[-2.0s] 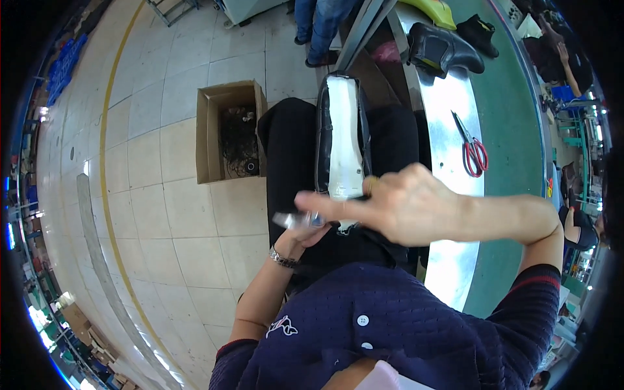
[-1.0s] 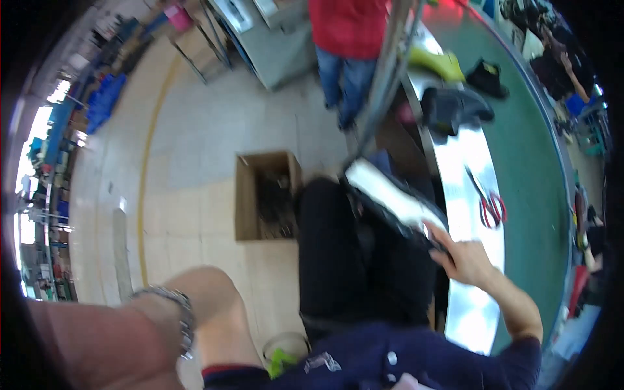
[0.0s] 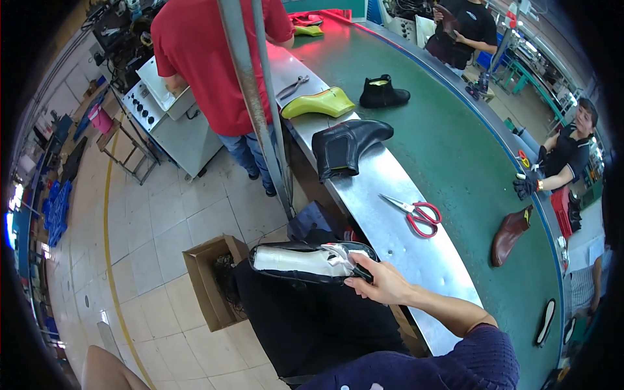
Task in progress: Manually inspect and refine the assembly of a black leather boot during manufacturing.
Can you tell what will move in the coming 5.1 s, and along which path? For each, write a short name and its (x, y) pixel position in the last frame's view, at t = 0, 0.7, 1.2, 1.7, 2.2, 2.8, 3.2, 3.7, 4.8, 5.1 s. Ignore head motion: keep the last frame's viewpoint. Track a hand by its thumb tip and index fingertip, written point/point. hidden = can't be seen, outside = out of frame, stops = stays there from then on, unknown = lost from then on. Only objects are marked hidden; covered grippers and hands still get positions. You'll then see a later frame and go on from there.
black leather boot with white insole: (312, 263) (325, 237) (312, 239) (317, 230) (306, 238) (308, 239) (309, 234) (310, 233) (306, 234) (302, 237)
green-handled lasting pliers: (355, 266) (375, 231) (360, 250) (351, 230) (336, 237) (339, 233) (333, 197) (342, 213) (324, 221) (337, 249)
right hand: (349, 282)/(346, 257) (367, 243)/(370, 212) (355, 260)/(355, 232) (345, 242)/(334, 218) (340, 251)/(336, 227) (360, 248)/(344, 222) (335, 226)/(319, 192) (341, 218)/(333, 184) (331, 238)/(321, 201) (333, 259)/(327, 232)

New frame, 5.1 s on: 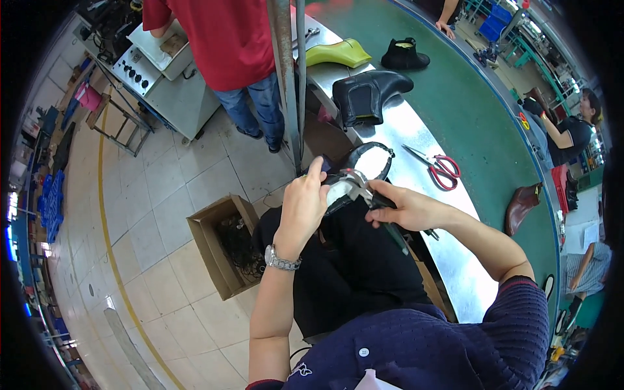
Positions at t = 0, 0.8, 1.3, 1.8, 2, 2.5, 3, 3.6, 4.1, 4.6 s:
black leather boot with white insole: (337, 187) (337, 184) (339, 185) (339, 179) (337, 182) (338, 205) (325, 253) (346, 258) (353, 269) (347, 265)
green-handled lasting pliers: (376, 199) (360, 174) (344, 188) (331, 183) (324, 188) (372, 170) (393, 229) (395, 273) (392, 283) (384, 277)
left hand: (329, 189)/(321, 163) (329, 212)/(320, 181) (331, 211)/(321, 185) (319, 218)/(303, 189) (317, 222)/(300, 192) (316, 235)/(258, 193) (341, 266)/(315, 239) (345, 279)/(323, 232) (351, 249)/(346, 248) (341, 240)/(339, 243)
right hand: (374, 210)/(364, 181) (363, 197)/(348, 158) (358, 198)/(342, 158) (341, 203)/(328, 160) (338, 209)/(320, 167) (384, 184)/(373, 152) (393, 227)/(379, 219) (381, 269)/(387, 287) (380, 287)/(410, 296) (373, 282)/(400, 286)

